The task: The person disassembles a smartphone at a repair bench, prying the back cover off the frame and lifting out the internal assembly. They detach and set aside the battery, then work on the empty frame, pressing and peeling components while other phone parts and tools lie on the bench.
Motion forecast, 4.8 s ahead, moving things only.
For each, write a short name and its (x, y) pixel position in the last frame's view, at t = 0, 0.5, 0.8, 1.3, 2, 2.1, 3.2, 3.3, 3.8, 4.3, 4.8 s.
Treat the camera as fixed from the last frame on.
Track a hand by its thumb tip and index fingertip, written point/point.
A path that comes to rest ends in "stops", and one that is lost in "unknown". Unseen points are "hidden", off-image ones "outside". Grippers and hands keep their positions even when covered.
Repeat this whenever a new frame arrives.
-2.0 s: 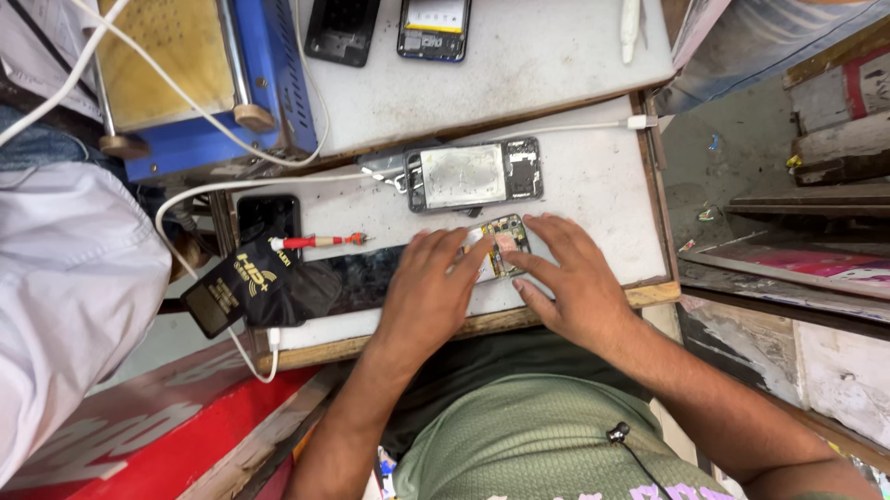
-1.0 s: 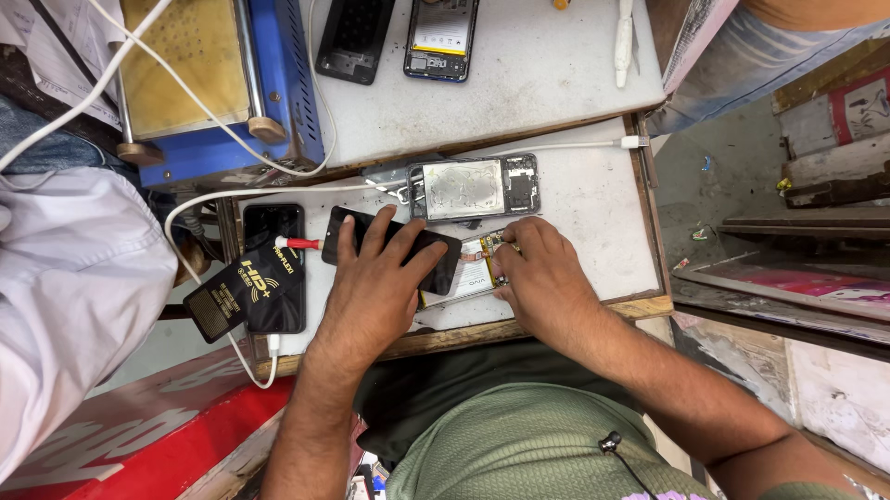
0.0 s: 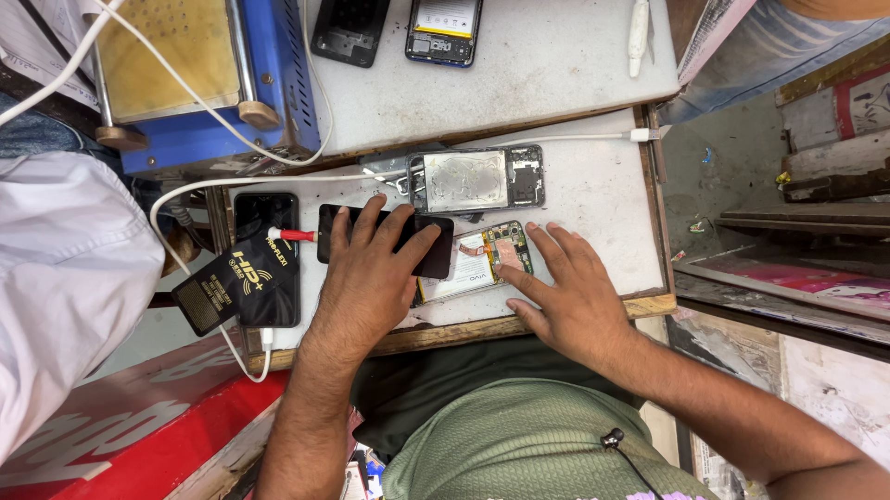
black phone display panel: (387, 240) (407, 239) (412, 229) (453, 249) (443, 248) stops
opened phone with white battery and copper patch: (467, 265) (472, 269) (469, 275) (508, 270) stops
white charging cable: (267, 153) (267, 153) (267, 153) (267, 153) (267, 153) (267, 153) (270, 250) (302, 254) (271, 252) (254, 261) (245, 261)
left hand: (413, 279)/(433, 228) (429, 276)/(454, 230) (426, 251)/(461, 216) (443, 271)/(439, 223) (285, 342)/(261, 340) (269, 324)/(249, 322) (360, 374)/(356, 344) (344, 420)/(348, 398) (449, 392)/(438, 315) (525, 457)/(534, 415) (400, 310)/(398, 294)
right hand: (508, 307)/(504, 269) (507, 298)/(510, 261) (515, 295)/(524, 254) (550, 294)/(549, 258) (560, 287)/(552, 245) (558, 286)/(552, 242) (560, 305)/(539, 254) (544, 344)/(505, 270) (449, 437)/(428, 426) (448, 421)/(430, 407) (505, 406)/(475, 385)

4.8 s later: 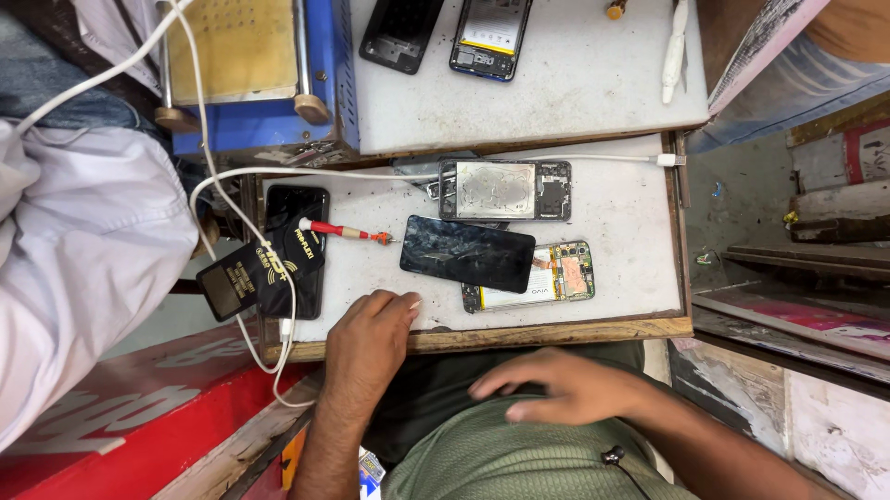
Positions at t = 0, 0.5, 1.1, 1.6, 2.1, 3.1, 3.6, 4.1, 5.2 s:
left hand: (414, 313)/(414, 297) (444, 304)/(439, 295) (426, 296)/(427, 287) (430, 300)/(429, 289) (434, 298)/(433, 289) (431, 308)/(444, 289) (439, 299)/(440, 290) (416, 283)/(423, 225) (427, 285)/(419, 255)
right hand: (513, 416)/(484, 394) (576, 313)/(572, 250) (571, 316)/(576, 273) (570, 315)/(573, 272) (567, 316)/(570, 271) (566, 318)/(551, 272) (560, 314)/(548, 270) stops

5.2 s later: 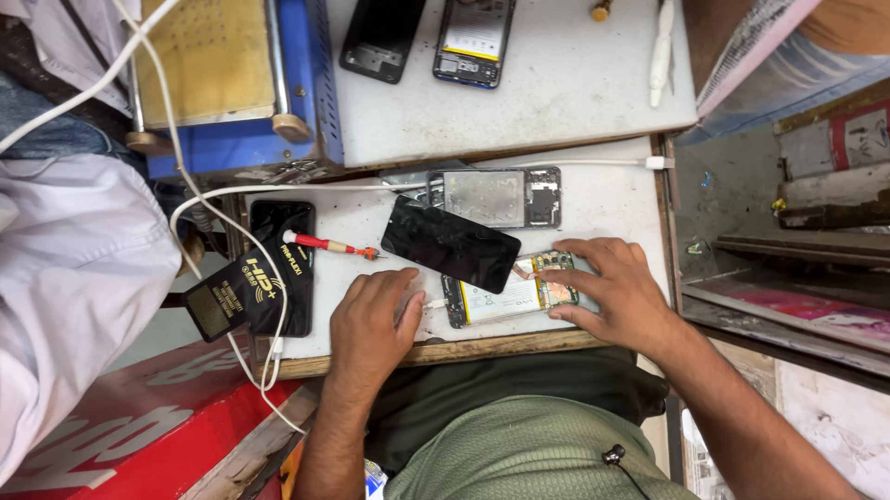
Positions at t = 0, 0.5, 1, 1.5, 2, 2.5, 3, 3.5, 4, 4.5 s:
black phone display panel: (451, 244) (472, 253) (469, 254) (470, 247) (465, 247) (465, 246) (465, 234) (405, 217) (472, 246) (473, 252)
left hand: (419, 293)/(411, 265) (434, 267)/(403, 203) (427, 269)/(386, 203) (408, 239)/(405, 212) (395, 233)/(402, 217) (391, 228)/(401, 212) (401, 233)/(385, 199) (334, 228)/(318, 220) (400, 241)/(386, 208) (443, 262)/(434, 212)

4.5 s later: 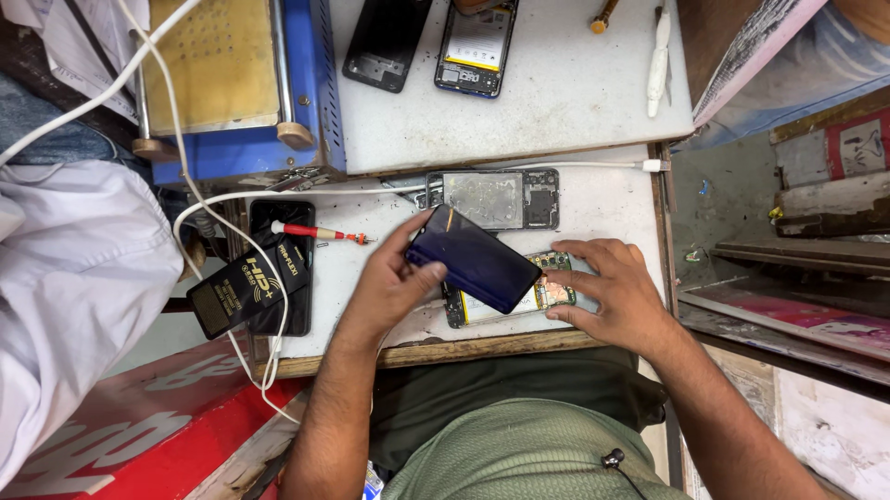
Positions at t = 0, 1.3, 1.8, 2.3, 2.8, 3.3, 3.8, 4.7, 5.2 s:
black phone display panel: (473, 258) (448, 213) stops
white charging cable: (271, 265) (271, 265) (269, 262) (270, 263) (277, 271) (271, 278) (269, 277) (267, 279) (263, 283)
left hand: (443, 268)/(434, 218) (414, 256)/(401, 241) (438, 310)/(435, 296) (433, 307)/(429, 295) (468, 370)/(453, 353) (462, 353)/(452, 344) (463, 350)/(454, 345) (462, 346)/(454, 342) (450, 308)/(450, 290)
right hand: (552, 321)/(546, 278) (548, 319)/(547, 280) (553, 317)/(546, 272) (563, 287)/(561, 258) (597, 315)/(577, 254) (550, 350)/(541, 272) (588, 299)/(579, 241) (542, 282)/(554, 277) (546, 278)/(558, 277)

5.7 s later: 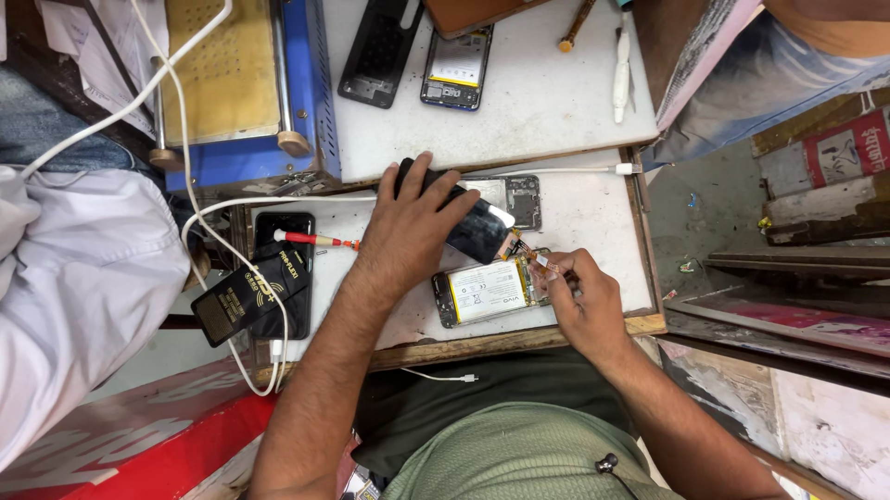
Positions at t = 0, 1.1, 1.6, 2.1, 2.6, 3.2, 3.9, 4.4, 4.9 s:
black phone display panel: (456, 212) (349, 275) (348, 289) (348, 289) (348, 289) (348, 289) (348, 289) (352, 276) (439, 358)
opened phone with white battery and copper patch: (495, 287) (495, 287) (498, 285) (439, 229) (452, 233) (527, 230) (563, 216) (512, 254) (497, 277)
left hand: (440, 237)/(476, 191) (407, 299)/(374, 266) (485, 326)/(482, 301) (398, 245)/(444, 229) (406, 253)/(449, 235) (493, 258)/(484, 235) (488, 275)/(487, 261) (384, 286)/(343, 248) (424, 366)/(444, 316)
right hand: (553, 273)/(556, 274) (594, 265)/(599, 253) (605, 259)/(610, 249) (550, 217)/(550, 204) (545, 216)/(543, 189) (583, 189)/(507, 187) (625, 178)/(552, 167) (516, 297)/(479, 231) (498, 278)/(483, 256)

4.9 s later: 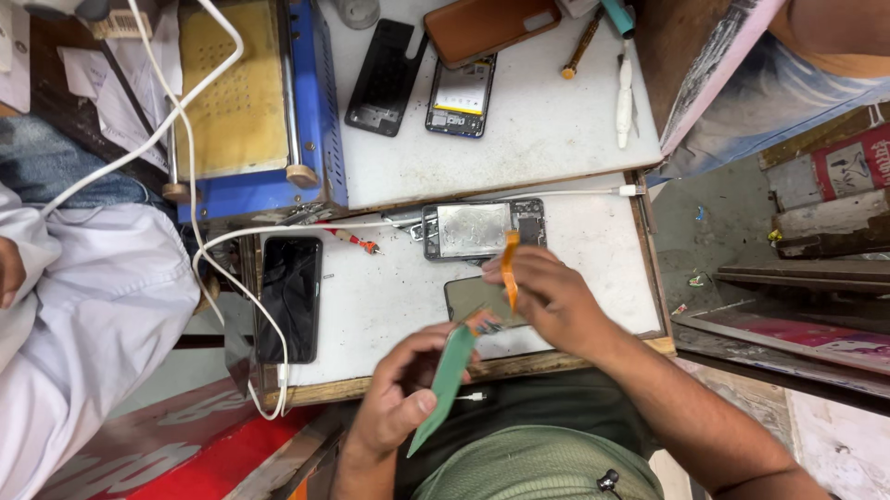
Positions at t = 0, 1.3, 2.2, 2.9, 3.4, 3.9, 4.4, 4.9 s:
black phone display panel: (445, 386) (360, 68) hidden hidden hidden hidden hidden hidden
opened phone with white battery and copper patch: (494, 301) (494, 301) (494, 301) (494, 303) (517, 214) (520, 215) stops
left hand: (430, 393)/(450, 340) (343, 134)/(353, 94) unknown
right hand: (505, 301)/(489, 278) (551, 248)/(563, 212) (557, 261)/(556, 243) (490, 335)/(484, 287) (553, 168)/(489, 173) (558, 171)/(496, 173) (566, 166)/(502, 162) (565, 170)/(504, 163)

